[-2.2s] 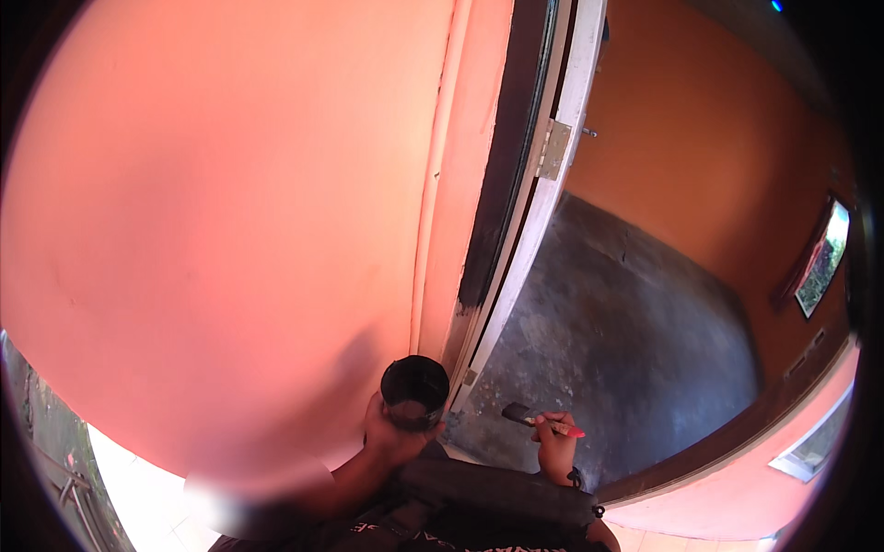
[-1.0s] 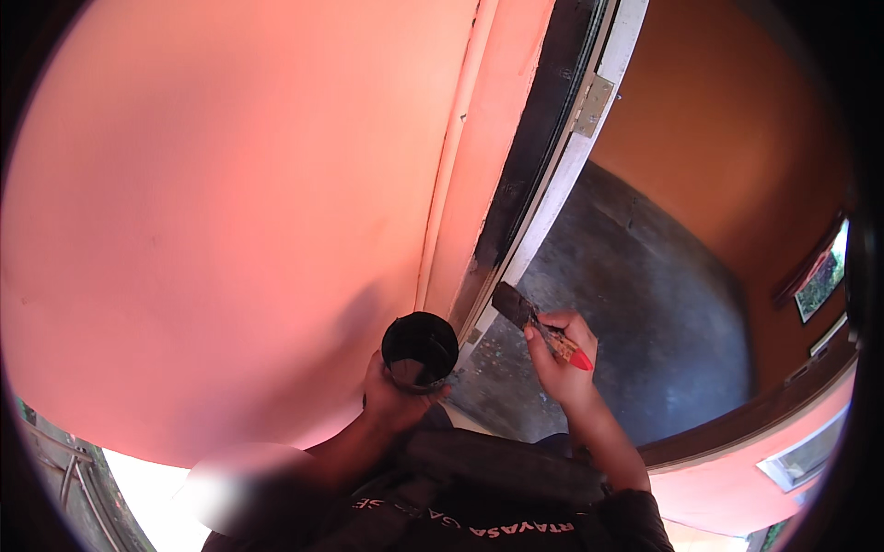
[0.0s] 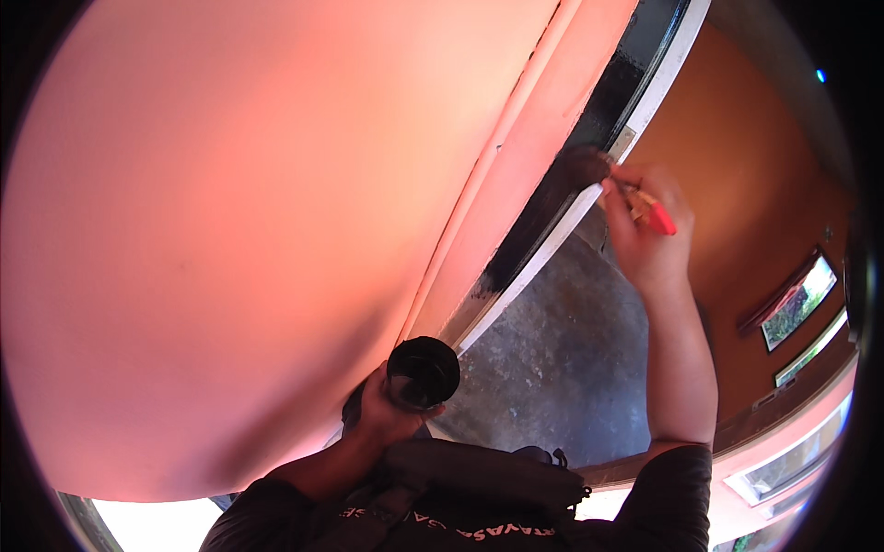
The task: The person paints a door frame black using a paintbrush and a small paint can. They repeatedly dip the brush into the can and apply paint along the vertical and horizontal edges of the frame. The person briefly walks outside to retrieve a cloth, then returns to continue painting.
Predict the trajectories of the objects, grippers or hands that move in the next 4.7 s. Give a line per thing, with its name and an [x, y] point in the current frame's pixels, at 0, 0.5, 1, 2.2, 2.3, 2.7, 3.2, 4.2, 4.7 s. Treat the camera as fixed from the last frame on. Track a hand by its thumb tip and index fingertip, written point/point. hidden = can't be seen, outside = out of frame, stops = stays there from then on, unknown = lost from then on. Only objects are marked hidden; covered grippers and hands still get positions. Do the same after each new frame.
paintbrush with red-tipped handle: [624, 193] [527, 293] [618, 184] [506, 347] [517, 335] [567, 250] [597, 205] [543, 309] [670, 126]
right hand: [611, 186]/[618, 178] [530, 310]/[524, 296] [607, 188]/[609, 182] [509, 357]/[502, 346] [516, 346]/[513, 337] [556, 251]/[563, 241] [597, 223]/[595, 206] [553, 305]/[543, 291] [661, 131]/[658, 112]

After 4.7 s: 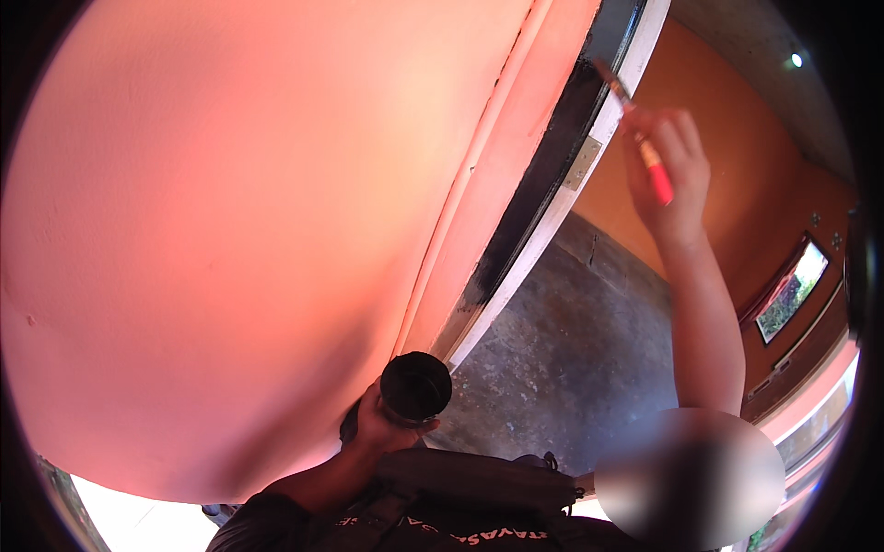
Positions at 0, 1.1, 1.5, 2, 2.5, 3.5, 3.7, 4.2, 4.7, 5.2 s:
small black paint can: [414, 388] [412, 389] [413, 389] [416, 391] [410, 387] [380, 401] [382, 406] [408, 417] [425, 422] [433, 419]
paintbrush with red-tipped handle: [637, 130] [514, 283] [528, 267] [522, 291] [606, 188] [532, 420] [539, 436] [533, 427] [548, 423] [567, 404]
left hand: [377, 377]/[415, 370] [375, 377]/[413, 372] [375, 377]/[413, 371] [379, 377]/[418, 372] [373, 377]/[412, 370] [352, 391]/[394, 383] [353, 395]/[397, 388] [379, 404]/[425, 400] [393, 412]/[426, 402] [398, 408]/[429, 401]
right hand: [629, 136]/[624, 118] [519, 300]/[512, 287] [527, 271]/[526, 263] [528, 307]/[521, 292] [588, 196]/[588, 184] [533, 420]/[541, 415] [545, 437]/[548, 431] [543, 430]/[545, 423] [561, 427]/[560, 419] [579, 413]/[579, 402]

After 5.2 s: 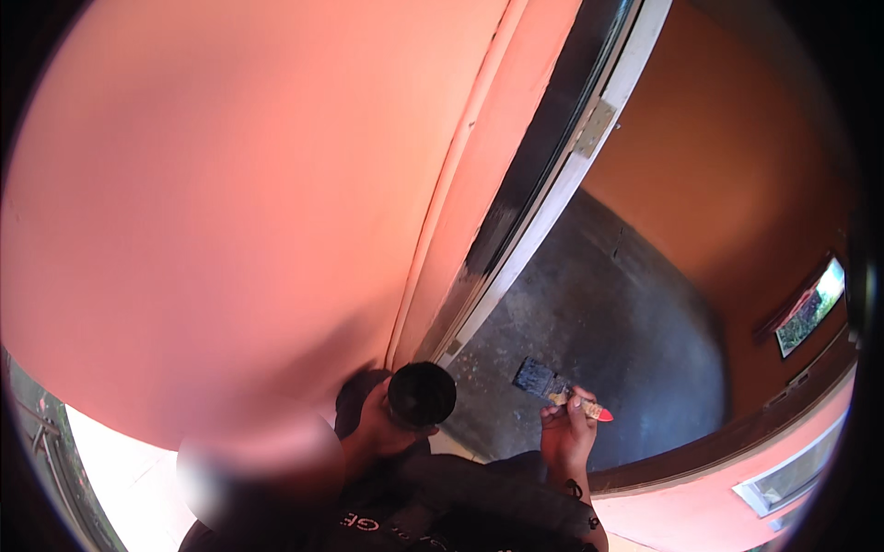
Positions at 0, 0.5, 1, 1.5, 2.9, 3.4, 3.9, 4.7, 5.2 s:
small black paint can: [421, 396] [396, 393] [397, 383] [400, 374] [393, 383] [397, 385] [399, 387] [424, 391] [418, 405]
paintbrush with red-tipped handle: [562, 392] [538, 399] [525, 398] [541, 405] [527, 409] [523, 409] [523, 409] [586, 399] [450, 395]
left hand: [386, 382]/[419, 377] [382, 389]/[415, 382] [395, 378]/[424, 375] [403, 362]/[433, 366] [403, 388]/[421, 382] [393, 387]/[422, 378] [376, 370]/[421, 375] [384, 372]/[425, 371] [364, 369]/[417, 372]
right hand: [574, 403]/[576, 391] [540, 402]/[546, 392] [526, 402]/[533, 393] [543, 406]/[532, 402] [526, 411]/[531, 402] [522, 409]/[529, 402] [523, 411]/[529, 402] [609, 403]/[614, 376] [441, 410]/[437, 389]

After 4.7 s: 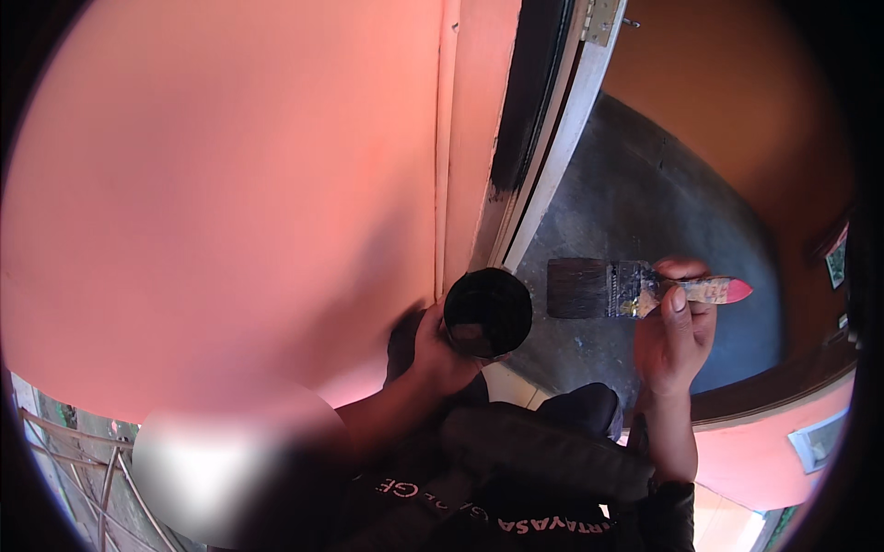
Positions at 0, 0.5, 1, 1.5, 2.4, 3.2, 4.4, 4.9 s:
small black paint can: [486, 313] [481, 324] [481, 324] [481, 309] [490, 321] [491, 325] [483, 326] [467, 323]
paintbrush with red-tipped handle: [649, 290] [511, 299] [498, 288] [524, 253] [523, 315] [551, 300] [549, 302] [538, 304]
left hand: [443, 299]/[485, 292] [423, 296]/[476, 292] [424, 298]/[472, 289] [423, 293]/[466, 280] [441, 307]/[487, 305] [445, 308]/[486, 307] [443, 312]/[482, 308] [437, 315]/[473, 308]
right hand: [673, 291]/[673, 264] [504, 316]/[497, 294] [491, 308]/[487, 289] [507, 273]/[510, 255] [510, 326]/[506, 305] [541, 309]/[546, 292] [549, 305]/[550, 290] [544, 302]/[540, 289]

